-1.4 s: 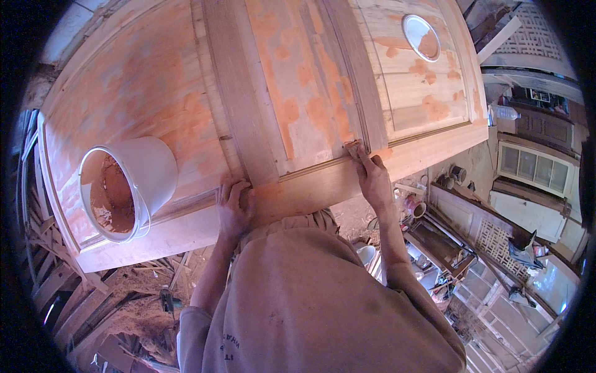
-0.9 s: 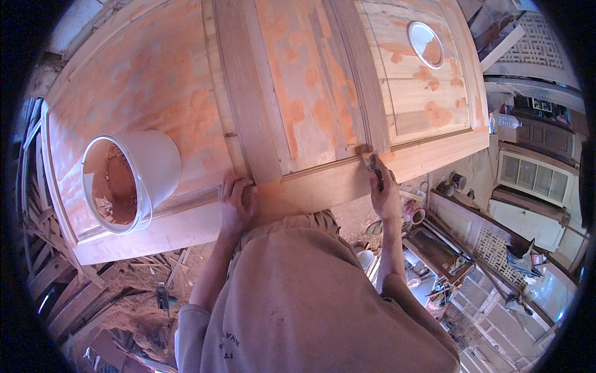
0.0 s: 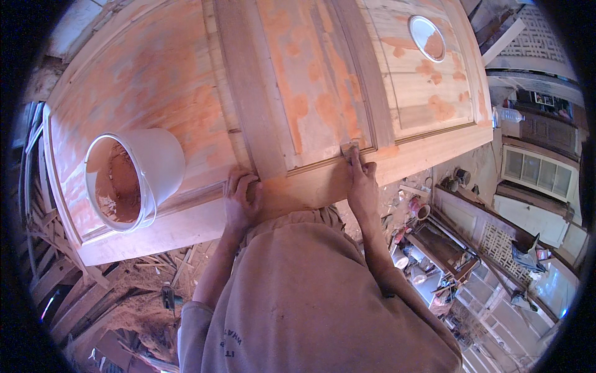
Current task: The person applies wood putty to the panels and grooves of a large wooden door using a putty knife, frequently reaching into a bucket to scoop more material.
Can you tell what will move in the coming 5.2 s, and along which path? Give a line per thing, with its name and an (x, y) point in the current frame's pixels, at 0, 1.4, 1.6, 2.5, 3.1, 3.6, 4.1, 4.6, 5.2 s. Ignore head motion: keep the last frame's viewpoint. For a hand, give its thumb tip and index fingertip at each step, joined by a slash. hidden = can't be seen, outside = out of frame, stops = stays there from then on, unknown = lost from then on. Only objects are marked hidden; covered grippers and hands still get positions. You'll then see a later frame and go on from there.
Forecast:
putty knife: (352, 156) (378, 179) (372, 184) (365, 154) (373, 151) (365, 146) (358, 189) (343, 200) (383, 189)
left hand: (259, 184)/(254, 177) (260, 183)/(253, 176) (262, 183)/(255, 177) (261, 183)/(254, 176) (259, 182)/(253, 176) (258, 181)/(251, 174) (258, 182)/(254, 178) (252, 178)/(250, 174) (243, 185)/(240, 179)
right hand: (353, 169)/(356, 150) (378, 166)/(371, 163) (375, 172)/(368, 174) (366, 162)/(371, 147) (373, 160)/(377, 137) (366, 158)/(362, 132) (356, 207)/(365, 186) (337, 206)/(344, 192) (387, 188)/(390, 188)

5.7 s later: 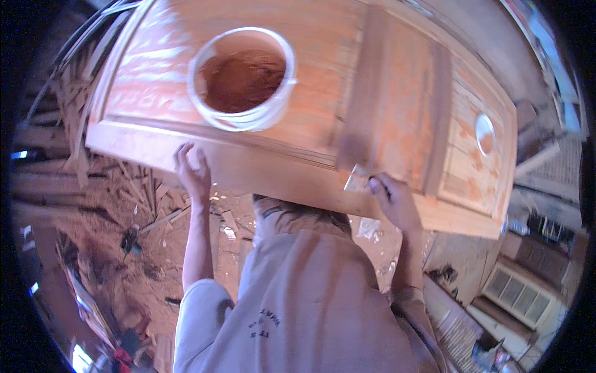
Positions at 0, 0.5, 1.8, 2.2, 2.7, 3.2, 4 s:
putty knife: (364, 183) (266, 69) (244, 75) (234, 78) (244, 77) (238, 78) (264, 61)
left hand: (198, 151)/(191, 144) (208, 141)/(196, 134) (201, 140)/(197, 137) stops
right hand: (370, 185)/(370, 183) (304, 92)/(277, 65) (261, 78)/(262, 82) (250, 72)/(250, 78) (258, 77)/(256, 80) (252, 71)/(259, 76) (272, 70)/(280, 57)

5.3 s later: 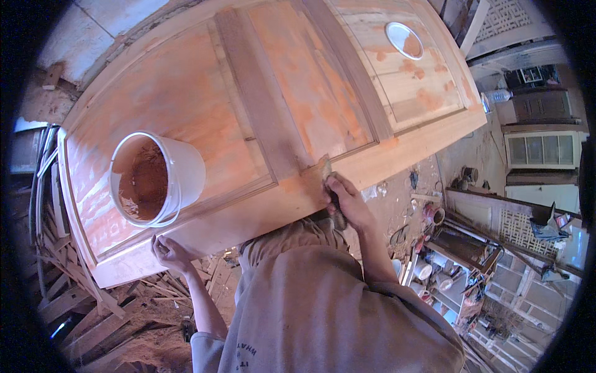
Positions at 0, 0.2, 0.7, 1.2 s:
putty knife: (332, 191) (368, 183) (358, 150) (358, 149)
right hand: (327, 183)/(322, 175) (361, 172)/(367, 154) (357, 157)/(360, 142) (360, 159)/(361, 143)

